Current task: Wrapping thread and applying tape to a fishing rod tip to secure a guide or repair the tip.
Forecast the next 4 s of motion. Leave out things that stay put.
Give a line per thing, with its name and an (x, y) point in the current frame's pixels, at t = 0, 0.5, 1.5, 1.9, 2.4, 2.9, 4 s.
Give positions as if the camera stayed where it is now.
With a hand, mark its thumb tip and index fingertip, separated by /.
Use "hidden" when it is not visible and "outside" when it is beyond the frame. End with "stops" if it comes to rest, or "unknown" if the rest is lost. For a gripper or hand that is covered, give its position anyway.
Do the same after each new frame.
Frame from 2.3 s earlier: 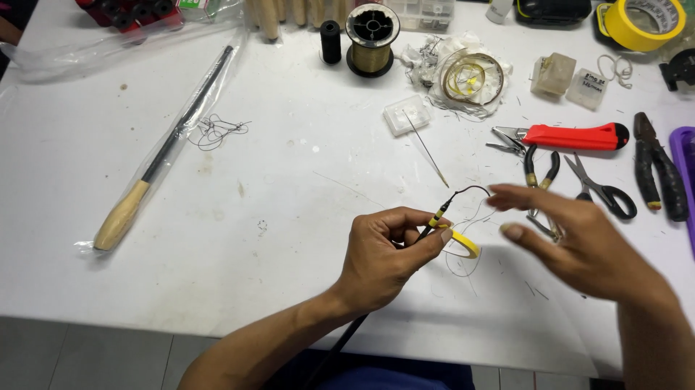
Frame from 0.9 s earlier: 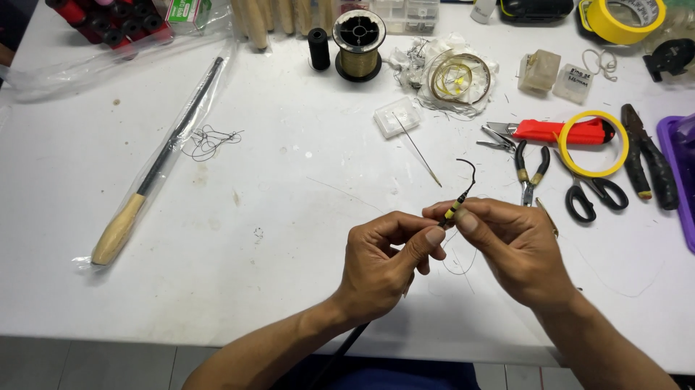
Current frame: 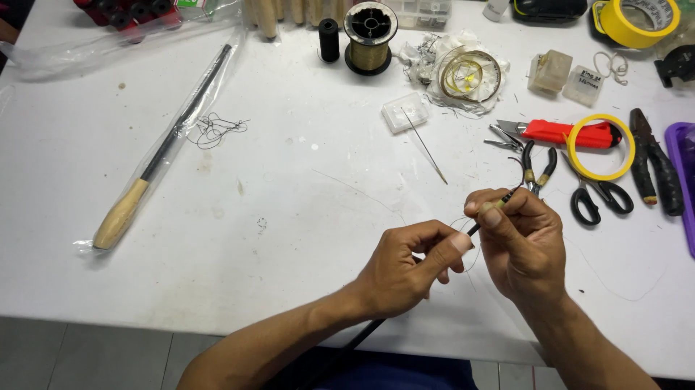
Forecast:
black telescopic fishing rod with yellow bands: (474, 230) (439, 265) (470, 253) (472, 257) (469, 261) (471, 260) (475, 267)
left hand: (462, 243)/(460, 261) (424, 308)/(410, 303) (460, 264)/(471, 259) (459, 261)/(474, 272) (462, 267)/(465, 274) (463, 267)/(465, 272) (473, 275)/(479, 274)
right hand: (487, 213)/(500, 227) (503, 207)/(495, 211) (488, 244)/(477, 236) (491, 249)/(477, 245) (489, 251)/(474, 252) (485, 251)/(472, 249) (485, 266)/(479, 259)

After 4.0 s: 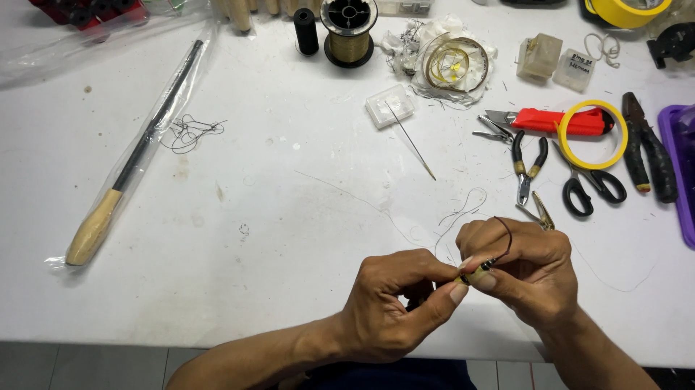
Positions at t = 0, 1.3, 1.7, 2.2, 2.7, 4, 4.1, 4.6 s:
black telescopic fishing rod with yellow bands: (463, 278) (464, 284) (467, 275) (471, 261) (450, 274) (454, 277) (454, 276) (453, 270)
left hand: (461, 288)/(467, 286) (462, 291)/(471, 276) (471, 281)/(460, 260) (472, 266)/(463, 252) (471, 282)/(466, 254) (471, 266)/(472, 261) (471, 270)/(473, 261) (475, 271)/(471, 249)
right hand: (473, 276)/(466, 269) (477, 280)/(471, 275) (478, 271)/(498, 281) (482, 259)/(494, 268) (521, 247)/(491, 220) (484, 254)/(493, 260) (485, 255)/(493, 260) (528, 229)/(500, 237)

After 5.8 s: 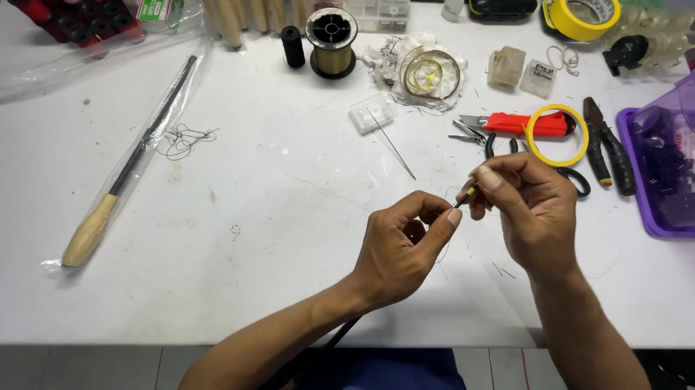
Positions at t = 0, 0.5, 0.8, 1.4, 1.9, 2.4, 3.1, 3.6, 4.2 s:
black telescopic fishing rod with yellow bands: (457, 205) (420, 173) (398, 165) (400, 177) (409, 189) (410, 200) (415, 200) (417, 204) (414, 206)
thin yellow tape roll: (557, 135) (549, 136) (557, 128) (492, 151) (455, 197) (444, 208) stops
left hand: (455, 214)/(449, 227) (418, 185)/(416, 200) (397, 179)/(398, 189) (397, 193)/(402, 163) (405, 204)/(406, 187) (408, 213)/(412, 190) stops
right hand: (483, 175)/(477, 178) (539, 117)/(546, 120) (526, 147)/(537, 154) (523, 165)/(513, 167) (496, 212)/(478, 206) (469, 231)/(460, 216) (471, 229)/(460, 215) (477, 233)/(468, 217) (478, 234)/(469, 218)

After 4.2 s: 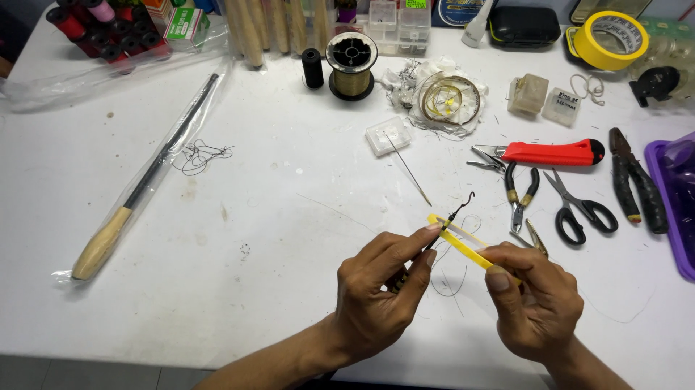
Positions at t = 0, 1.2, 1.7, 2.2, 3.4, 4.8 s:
black telescopic fishing rod with yellow bands: (432, 243) (449, 256) (445, 257) (453, 265) (436, 250) (427, 260)
thin yellow tape roll: (467, 244) (476, 234) (477, 238) (474, 241) (462, 245) (465, 270)
left hand: (428, 253)/(436, 227) (438, 269)/(453, 247) (447, 274)/(435, 267) (441, 270)/(456, 275) (434, 264)/(435, 235) (447, 269)/(445, 269)
right hand: (499, 273)/(488, 254) (482, 251)/(478, 256) (479, 255)/(479, 257) (479, 263)/(476, 268) (503, 259)/(487, 264) (468, 263)/(464, 256)

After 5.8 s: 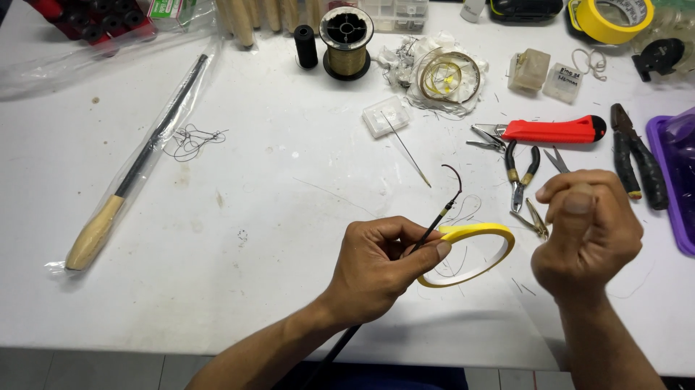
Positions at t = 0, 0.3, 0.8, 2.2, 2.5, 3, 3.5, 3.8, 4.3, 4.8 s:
right hand: (572, 188)/(545, 213) (497, 234)/(508, 227) (470, 236)/(461, 235) (485, 229)/(484, 230) (525, 228)/(521, 231) (526, 212)/(503, 193) (487, 238)/(475, 209) (465, 239)/(468, 236) (538, 235)/(499, 217) (477, 240)/(458, 224)

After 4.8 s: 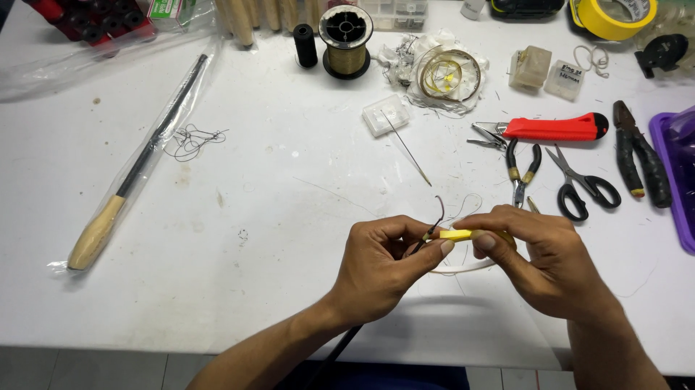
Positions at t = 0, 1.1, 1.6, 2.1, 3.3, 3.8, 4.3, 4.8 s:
black telescopic fishing rod with yellow bands: (420, 244) (410, 274) (439, 220) (446, 233) (445, 232) (440, 233) (451, 238) (452, 239)
thin yellow tape roll: (469, 247) (446, 223) (474, 219) (482, 243) (470, 233) (484, 215) (480, 216) (479, 217)
left hand: (448, 244)/(445, 243) (417, 221)/(414, 221) (436, 236)/(435, 242) (444, 244)/(449, 218) (435, 244)/(449, 218) (444, 249)/(433, 240) (436, 244)/(455, 254) (446, 252)/(460, 254)
right hand: (478, 239)/(458, 223) (440, 240)/(448, 210) (506, 205)/(485, 206) (483, 235)/(479, 240) (476, 227)/(473, 219) (478, 228)/(493, 254) (477, 234)/(491, 261) (478, 236)/(485, 260)

